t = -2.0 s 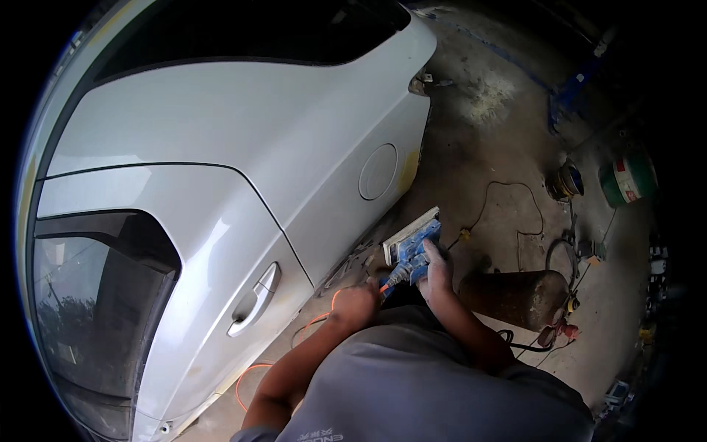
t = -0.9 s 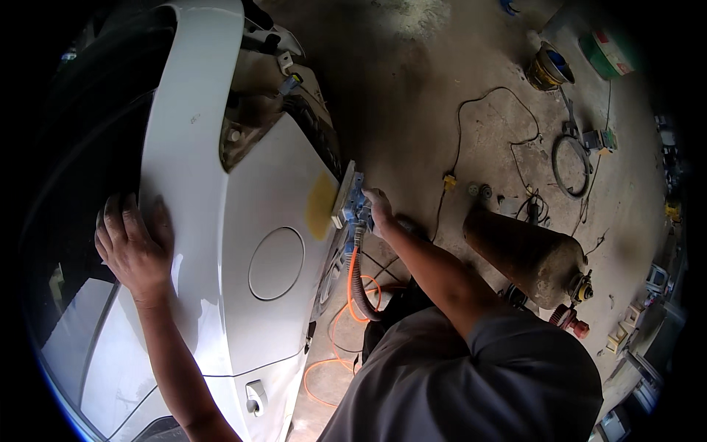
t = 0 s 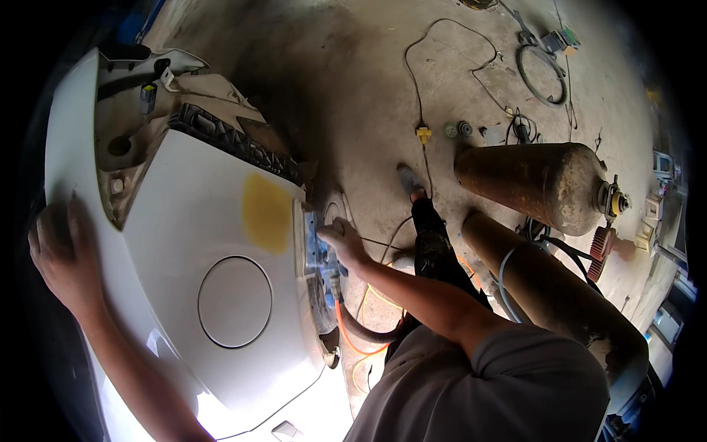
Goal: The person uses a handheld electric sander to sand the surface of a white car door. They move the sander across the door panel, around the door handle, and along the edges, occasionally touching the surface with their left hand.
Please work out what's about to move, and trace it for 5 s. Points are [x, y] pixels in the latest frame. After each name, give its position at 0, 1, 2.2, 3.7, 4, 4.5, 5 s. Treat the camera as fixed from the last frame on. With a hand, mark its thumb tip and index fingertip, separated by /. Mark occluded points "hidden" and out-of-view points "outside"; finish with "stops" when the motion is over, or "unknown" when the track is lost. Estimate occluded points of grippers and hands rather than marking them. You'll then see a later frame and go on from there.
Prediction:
blue handheld sander with attached hoses: [315, 243] [291, 244] [281, 223] [282, 222] [298, 227] [293, 221] [311, 218]
left hand: [67, 205]/[50, 200] [72, 206]/[54, 203] [82, 194]/[62, 190] [82, 198]/[60, 194] [79, 194]/[57, 191] [83, 199]/[60, 194] [80, 206]/[63, 205]
right hand: [319, 226]/[329, 227] [292, 244]/[311, 218] [274, 209]/[296, 204] [277, 219]/[298, 201] [296, 208]/[314, 211] [291, 192]/[304, 202] [307, 190]/[312, 200]

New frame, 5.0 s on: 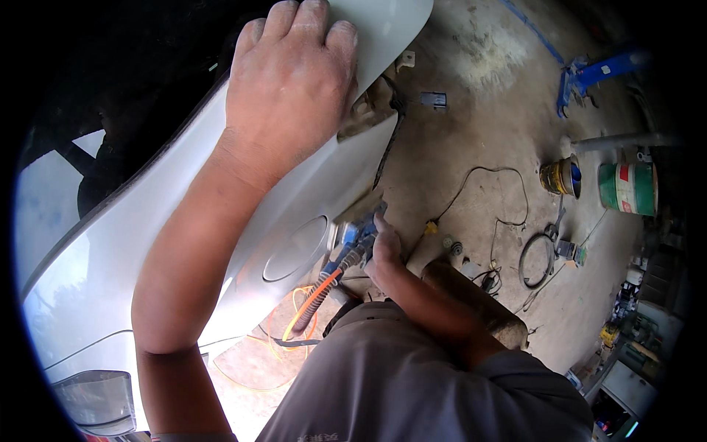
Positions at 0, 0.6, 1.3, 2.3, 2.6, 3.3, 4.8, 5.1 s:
blue handheld sander with attached hoses: [359, 229] [360, 212] [358, 224] [364, 204] [351, 238] [345, 233] [361, 220] [358, 212]
left hand: [335, 70]/[325, 39] [339, 68]/[328, 45] [340, 62]/[340, 28] [332, 63]/[331, 30] [332, 62]/[329, 29] [327, 62]/[327, 23] [330, 60]/[332, 27] [329, 63]/[326, 24]
right hand: [377, 212]/[370, 219] [381, 197]/[378, 209] [378, 207]/[378, 220] [383, 191]/[382, 203] [367, 223]/[367, 233] [357, 224]/[364, 235] [373, 209]/[378, 220] [373, 200]/[373, 210]

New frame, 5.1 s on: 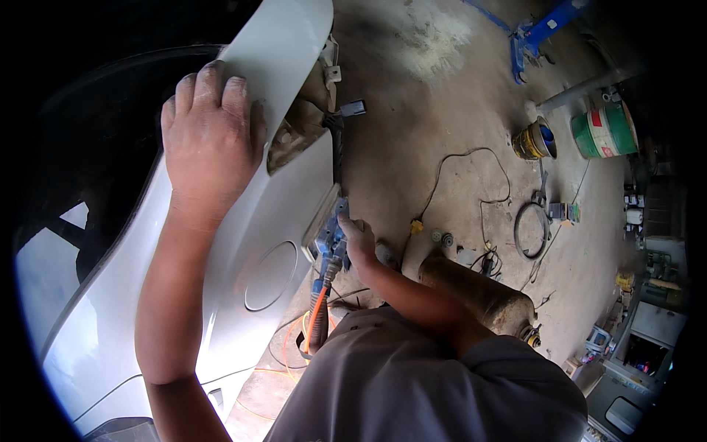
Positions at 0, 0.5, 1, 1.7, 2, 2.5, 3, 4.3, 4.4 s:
blue handheld sander with attached hoses: [331, 230] [343, 240] [339, 237] [338, 224] [342, 227] [330, 218] [339, 223] [319, 232] [332, 237]
left hand: [246, 109]/[232, 77] [258, 109]/[247, 81] [250, 110]/[241, 84] [248, 115]/[239, 87] [251, 107]/[242, 86] [245, 113]/[230, 81] [249, 111]/[235, 78] [250, 114]/[235, 85] [255, 108]/[240, 79]
right hand: [343, 216]/[346, 225] [353, 222]/[351, 230] [349, 220]/[350, 227] [350, 209]/[351, 218] [354, 207]/[357, 218] [342, 207]/[346, 220] [349, 209]/[353, 218] [326, 224]/[336, 231] [334, 224]/[347, 236]

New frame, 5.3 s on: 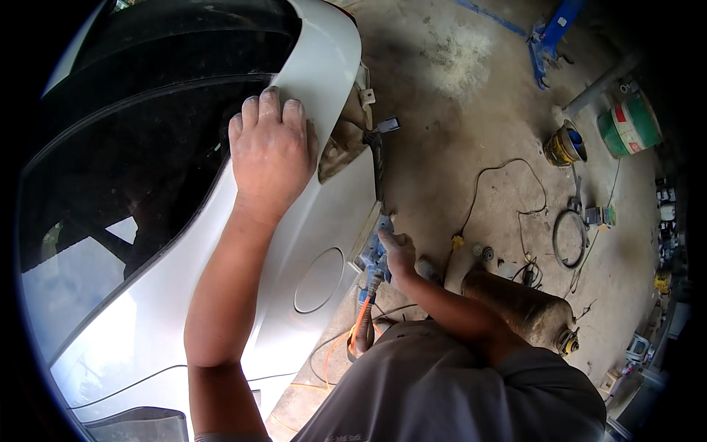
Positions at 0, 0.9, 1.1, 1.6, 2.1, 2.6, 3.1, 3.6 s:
right hand: [381, 230]/[391, 239] [365, 240]/[377, 244] [386, 229]/[394, 240] [371, 242]/[384, 251] [376, 237]/[388, 237] [377, 238]/[390, 240] [380, 232]/[390, 241] [376, 244]/[384, 252]

